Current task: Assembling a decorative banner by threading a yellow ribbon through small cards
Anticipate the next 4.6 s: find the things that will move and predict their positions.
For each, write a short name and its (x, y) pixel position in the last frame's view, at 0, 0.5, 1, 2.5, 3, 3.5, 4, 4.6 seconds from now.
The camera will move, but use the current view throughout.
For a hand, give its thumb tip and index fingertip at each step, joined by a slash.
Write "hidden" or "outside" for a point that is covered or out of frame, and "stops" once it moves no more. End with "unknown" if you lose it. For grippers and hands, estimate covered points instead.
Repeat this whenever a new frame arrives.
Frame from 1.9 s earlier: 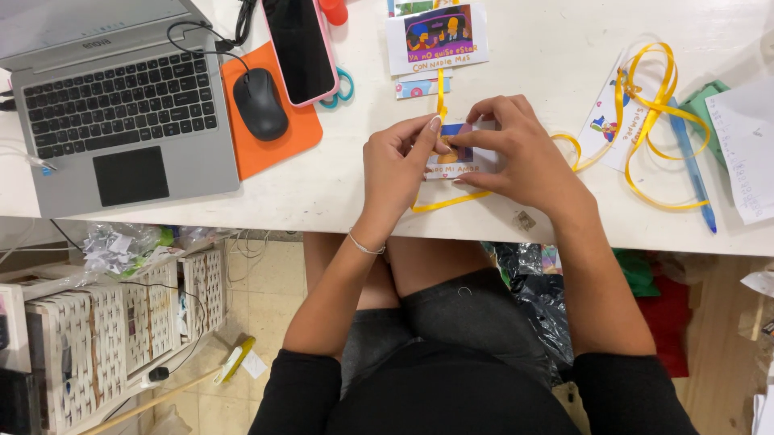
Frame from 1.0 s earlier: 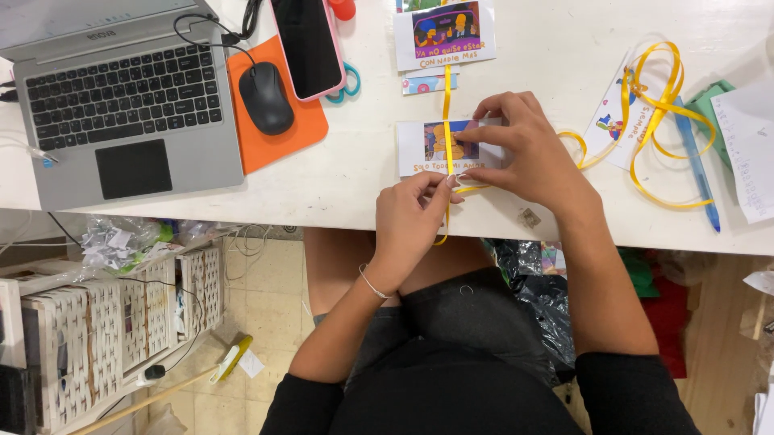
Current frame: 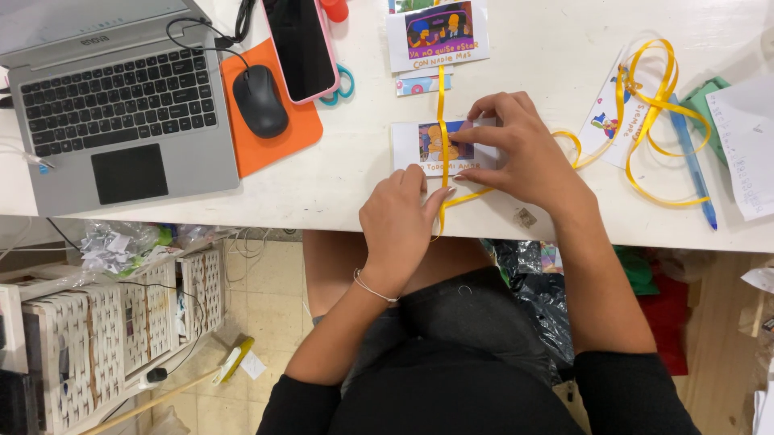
left hand: (446, 186)/(421, 190) (448, 195)/(443, 177) (447, 194)/(444, 179) (439, 179)/(442, 154) (426, 124)/(449, 108) (435, 120)/(440, 114) (436, 122)/(437, 118) (436, 122)/(436, 120)

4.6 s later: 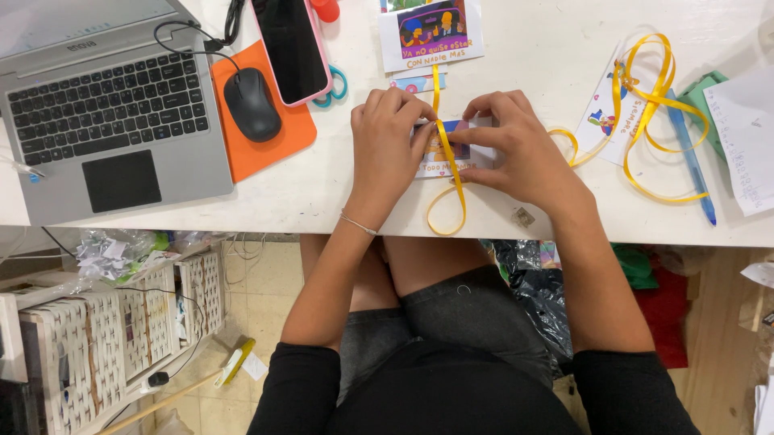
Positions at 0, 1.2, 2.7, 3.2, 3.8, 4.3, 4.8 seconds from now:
yellow ribbon: (458, 185) (470, 190) (450, 245) (452, 239) (456, 233) (462, 235) (468, 233)
cartoon card reading 'Solo todo mi amor': (445, 149) (482, 165) (413, 194) (416, 163) (418, 130) (439, 106) (455, 189)
cartoon card reading 'No tengo mucho que ofrecerte': hidden (452, 131) (425, 167) (424, 136) (425, 100) (421, 107) (432, 106)
left hand: (430, 122)/(430, 121) (434, 133)/(435, 134) (423, 246)/(418, 246) (421, 206)/(418, 206) (419, 175)/(424, 186) (421, 186)/(424, 194) (427, 218)/(409, 216)
right hand: (456, 172)/(452, 139) (503, 196)/(500, 167) (426, 242)/(428, 180) (425, 213)/(430, 150) (437, 168)/(443, 121) (461, 160)/(468, 114) (476, 228)/(472, 173)

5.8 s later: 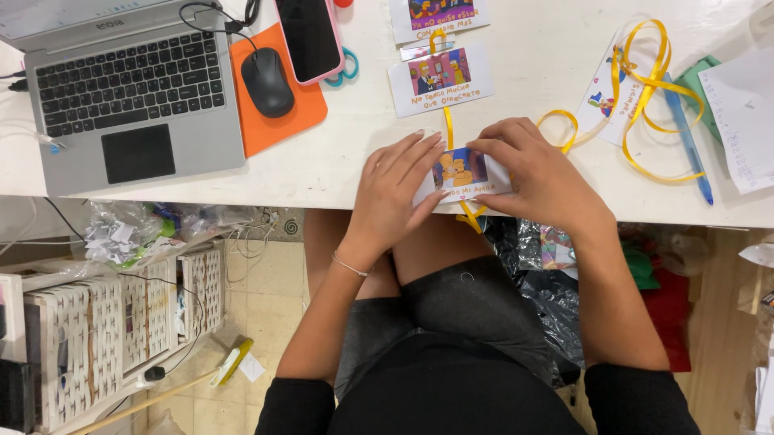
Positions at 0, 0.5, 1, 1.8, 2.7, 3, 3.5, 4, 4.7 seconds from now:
cartoon card reading 'Solo todo mi amor': (460, 173) (462, 155) stops
cartoon card reading 'No tengo mucho que ofrecerte': (440, 80) (440, 80) (446, 70) (458, 51) (460, 59) (462, 57) (461, 55) (457, 45) (456, 36)
purple cartoon card reading 'Ya no quise estar con nadie mas': (440, 13) (440, 13) (440, 13) outside outside outside outside outside outside
left hand: (447, 189)/(445, 144) (433, 135)/(438, 98) (435, 105)/(433, 30) (440, 78)/(439, 14) (455, 10)/outside outside (453, 14)/outside (445, 70)/outside (454, 58)/outside
right hand: (476, 198)/(470, 147) (505, 174)/(521, 122) (469, 87)/(466, 19) (469, 71)/outside (462, 92)/(480, 5) (461, 83)/outside (461, 92)/outside (474, 72)/outside (453, 74)/(470, 6)

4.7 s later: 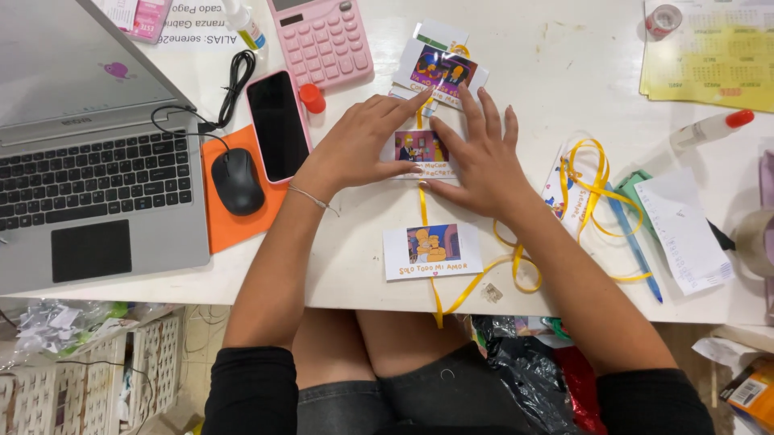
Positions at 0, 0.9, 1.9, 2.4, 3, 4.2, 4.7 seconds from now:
left hand: (421, 172)/(427, 93) (425, 133)/(426, 80) (431, 155)/(436, 103) (390, 121)/(404, 94) (389, 112)/(406, 93) (412, 124)/(414, 98) (411, 165)/(412, 144)
right hand: (420, 184)/(433, 125) (420, 181)/(434, 119) (428, 178)/(430, 132) (428, 187)/(426, 135) (431, 172)/(427, 132) (457, 148)/(449, 144) (448, 160)/(448, 156)

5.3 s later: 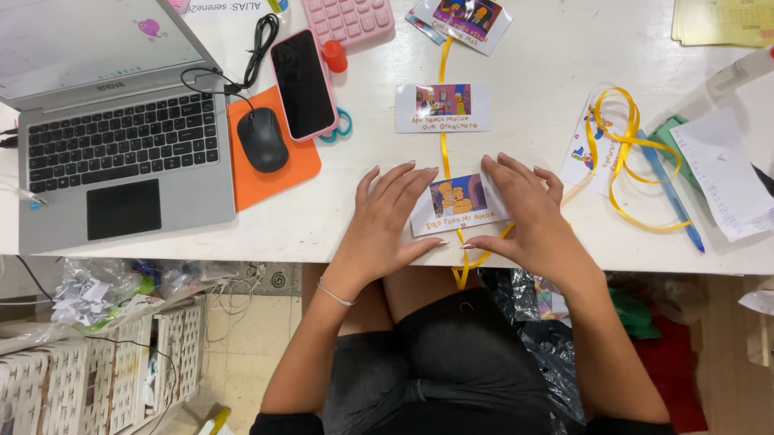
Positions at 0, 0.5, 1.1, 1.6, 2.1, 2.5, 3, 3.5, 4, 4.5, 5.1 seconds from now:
yellow ribbon: (484, 257) (484, 257) (484, 257) (484, 257) (484, 257) (484, 257) (484, 257) (537, 257) (545, 288) (523, 317) (518, 287)
left hand: (444, 245)/(437, 172) (430, 231)/(420, 176) (426, 226)/(423, 186) (427, 228)/(426, 191) (427, 227)/(425, 191) (427, 227)/(425, 191) (444, 252)/(452, 239) (499, 294)/(515, 276) (483, 299)/(491, 294) (529, 354)/(514, 292) (458, 302)/(464, 298)
right hand: (468, 244)/(485, 163) (470, 227)/(482, 171) (470, 226)/(477, 176) (471, 228)/(478, 177) (471, 228)/(483, 169) (473, 227)/(486, 171) (481, 273)/(480, 250) (509, 274)/(507, 283) (593, 261)/(594, 256) (515, 282)/(512, 271) (564, 265)/(563, 258)

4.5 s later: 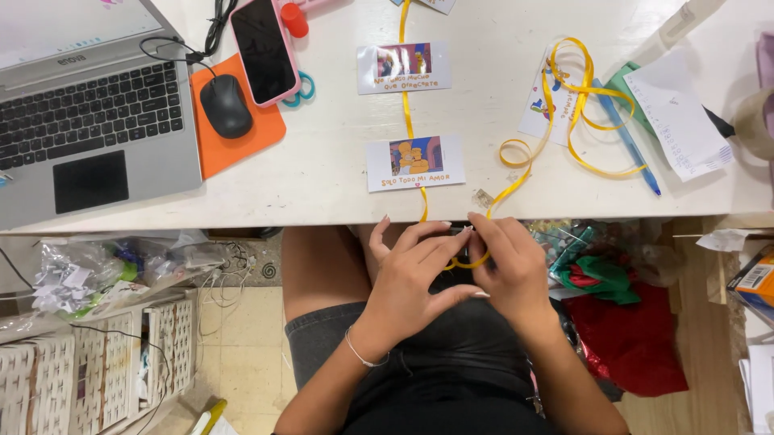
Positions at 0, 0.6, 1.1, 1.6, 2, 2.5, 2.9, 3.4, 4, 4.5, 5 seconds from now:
yellow ribbon: (479, 260) (474, 231) (453, 270) (481, 241) (450, 272) (440, 273) (450, 268) (443, 266) (436, 267) (438, 271) (438, 255)
left hand: (484, 293)/(468, 233) (415, 247)/(421, 243) (459, 277)/(447, 243) (409, 260)/(412, 260) (452, 285)/(442, 247) (433, 267)/(434, 250) (415, 261)/(418, 244) (438, 274)/(430, 296) (426, 256)/(431, 257) (429, 263)/(422, 283) (444, 279)/(433, 260)
right hand: (474, 230)/(469, 217) (520, 210)/(518, 202) (452, 250)/(446, 235) (543, 208)/(540, 208) (443, 257)/(441, 239) (446, 253)/(441, 242) (466, 237)/(466, 226) (446, 251)/(439, 233) (435, 262)/(435, 258) (438, 256)/(449, 258) (445, 263)/(454, 257)

